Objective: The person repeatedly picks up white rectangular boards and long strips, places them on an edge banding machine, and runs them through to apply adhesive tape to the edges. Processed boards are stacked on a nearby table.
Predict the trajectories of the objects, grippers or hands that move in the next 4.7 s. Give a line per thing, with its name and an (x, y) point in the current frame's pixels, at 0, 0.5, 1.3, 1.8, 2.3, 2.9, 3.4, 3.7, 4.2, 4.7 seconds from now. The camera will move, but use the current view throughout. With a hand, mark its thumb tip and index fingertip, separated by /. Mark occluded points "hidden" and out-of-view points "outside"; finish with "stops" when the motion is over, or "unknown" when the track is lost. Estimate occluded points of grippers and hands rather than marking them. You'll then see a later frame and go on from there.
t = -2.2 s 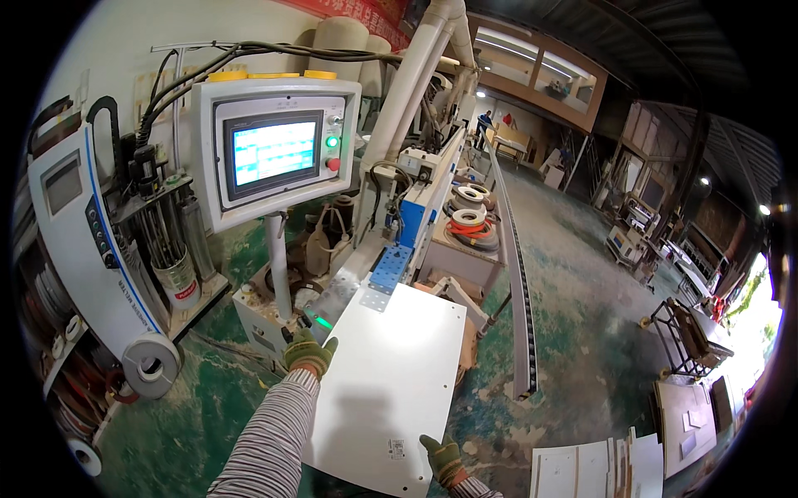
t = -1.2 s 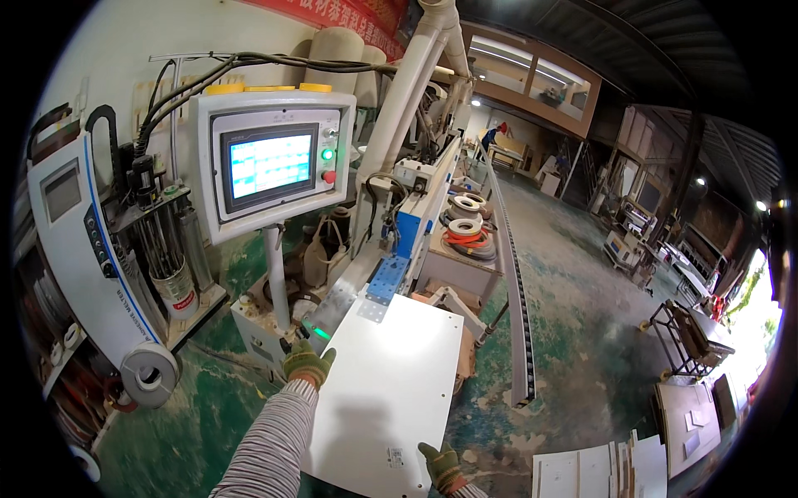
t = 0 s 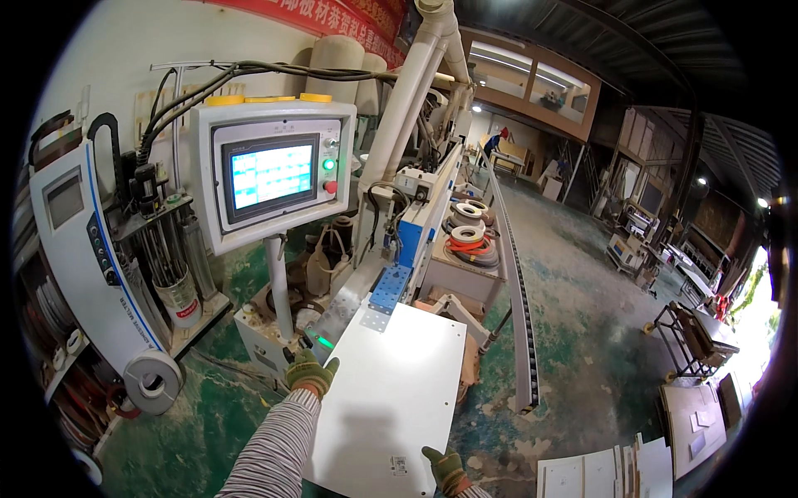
white rectangular board with drilled holes: (388, 397) (388, 395) (391, 390) (387, 388) (398, 350) (408, 326) (468, 201) stops
left hand: (335, 363)/(306, 353) (332, 362)/(302, 350) (335, 365)/(301, 354) (340, 372)/(302, 349) (340, 371)/(299, 352) (320, 362)/(294, 352) (315, 351)/(294, 342) (309, 358)/(288, 339) outside outside
right hand: (425, 449)/(424, 443) (418, 448)/(422, 447) (423, 443)/(428, 438) (435, 429)/(435, 425) (444, 386)/(444, 383) (450, 343)/(460, 343) outside unknown

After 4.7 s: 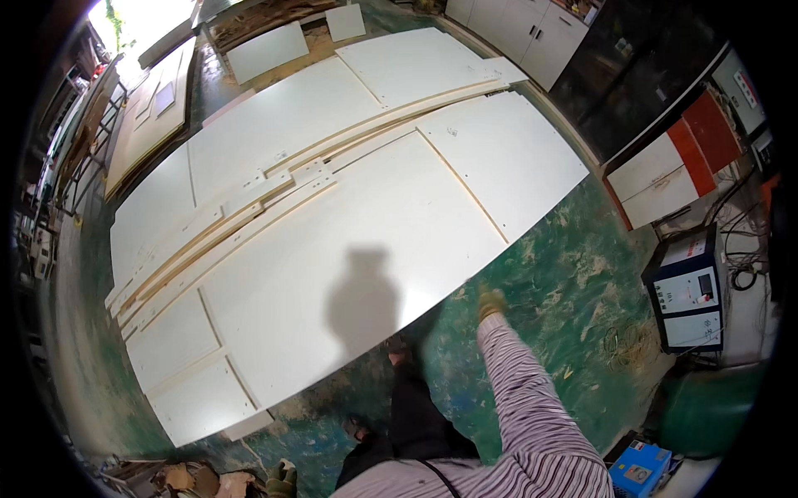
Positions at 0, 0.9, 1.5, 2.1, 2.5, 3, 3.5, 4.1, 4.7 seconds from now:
large white board with notched corner: (505, 162) (500, 169) (452, 263) (283, 320) outside outside outside outside outside
left hand: (291, 471)/(281, 466) (406, 295)/(398, 286) (368, 292)/(358, 307) (214, 425)/(203, 405) unknown
right hand: (484, 284)/(484, 289) (509, 271)/(516, 266) (462, 388)/(451, 385) (471, 300)/(481, 291) (311, 440)/(317, 422) (224, 455)/(235, 441) (189, 486)/(192, 480) outside outside

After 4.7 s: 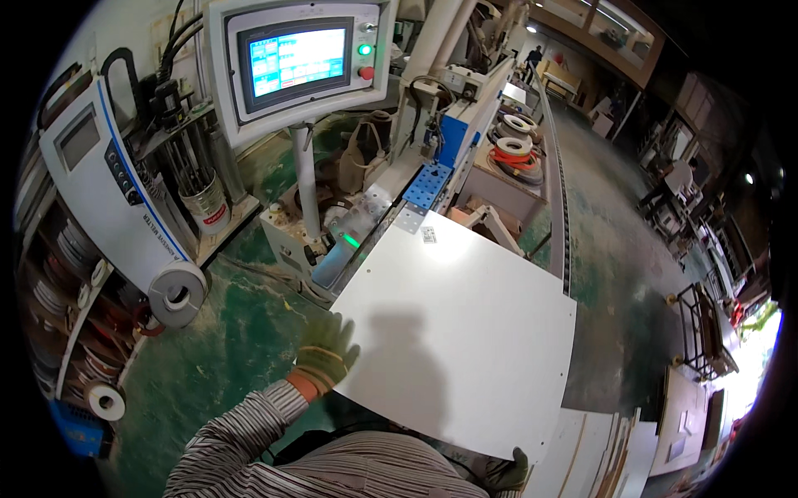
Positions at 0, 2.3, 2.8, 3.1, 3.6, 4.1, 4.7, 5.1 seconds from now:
large white board with notched corner: (455, 330) (524, 123) stops
narrow white board with drilled holes: (561, 451) (561, 451) (561, 451) (561, 451) (561, 451) (544, 470) (572, 469) (573, 448)
left hand: (355, 348)/(346, 318) (400, 268)/(390, 252) (381, 262)/(376, 247) (391, 285)/(386, 262) (503, 452)/(502, 434) (545, 420)/(551, 405) (579, 412)/(573, 409) (580, 423)/(572, 401)
right hand: (519, 449)/(510, 438) (465, 395)/(469, 394) outside outside outside outside outside outside

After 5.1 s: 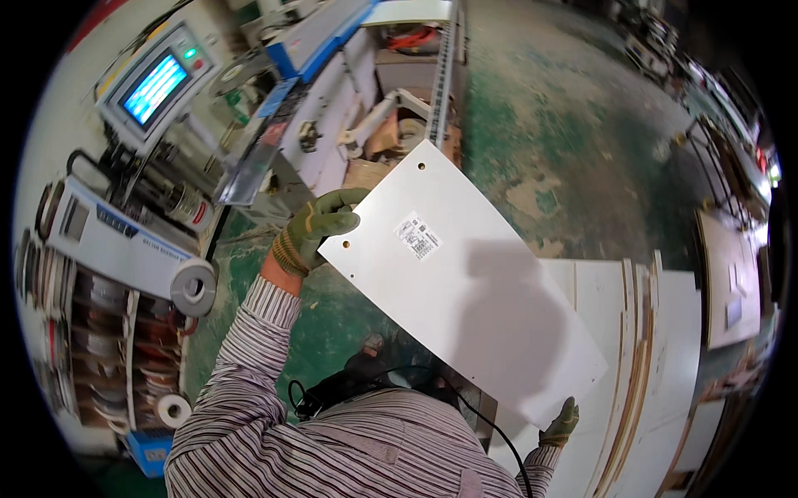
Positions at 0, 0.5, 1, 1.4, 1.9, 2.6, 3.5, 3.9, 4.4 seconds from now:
narrow white board with drilled holes: (468, 286) (383, 292) (323, 199) (337, 160) (339, 145) (341, 145) (373, 109) (390, 87) (408, 40)
left hand: (356, 220)/(374, 203) (249, 237)/(250, 201) (234, 189)/(235, 170) (254, 193)/(249, 174) (230, 173)/(221, 170) (236, 171)/(225, 174) (237, 174)/(225, 175) (235, 174)/(223, 175) (244, 167)/(234, 168)
right hand: (573, 398)/(564, 396) (572, 330)/(569, 314) (357, 262)/(356, 245) (351, 186)/(349, 179) (340, 155)/(335, 156) (331, 152)/(330, 156) (355, 109)/(356, 110) (367, 91)/(363, 94) (378, 215)/(387, 222)

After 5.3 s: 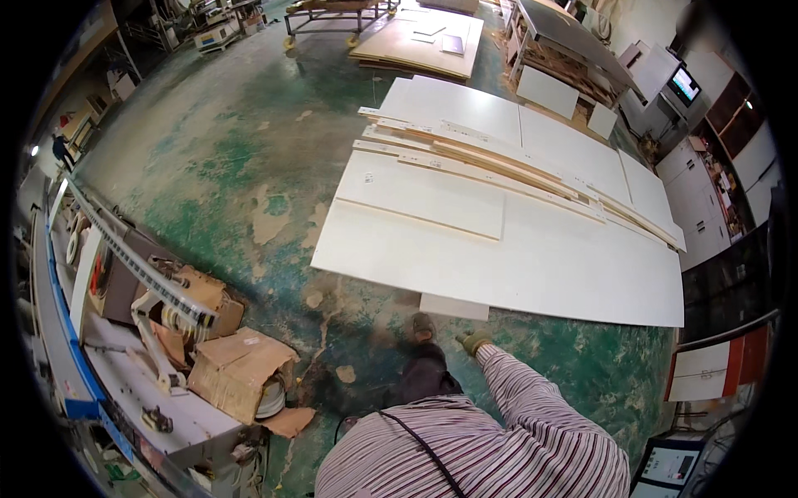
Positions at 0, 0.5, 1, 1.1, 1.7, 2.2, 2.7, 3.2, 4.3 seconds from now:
long plain white board with label: (421, 195) (421, 195) (426, 197) (423, 201) (376, 253) (279, 318) (196, 377) (160, 433) (159, 403)
left hand: (228, 447)/(211, 452) (335, 256)/(315, 247) (358, 198)/(341, 197) (350, 204)/(336, 208) (295, 248)/(300, 249) (187, 384)/(189, 364) outside/(174, 470) outside/(140, 497) outside
right hand: (456, 338)/(466, 334) (502, 235)/(514, 235) (500, 234)/(507, 237) (503, 233)/(507, 242) (525, 260)/(522, 274) (453, 239)/(457, 250) (374, 156)/(338, 155) (223, 400)/(208, 396) (174, 393)/(171, 392)

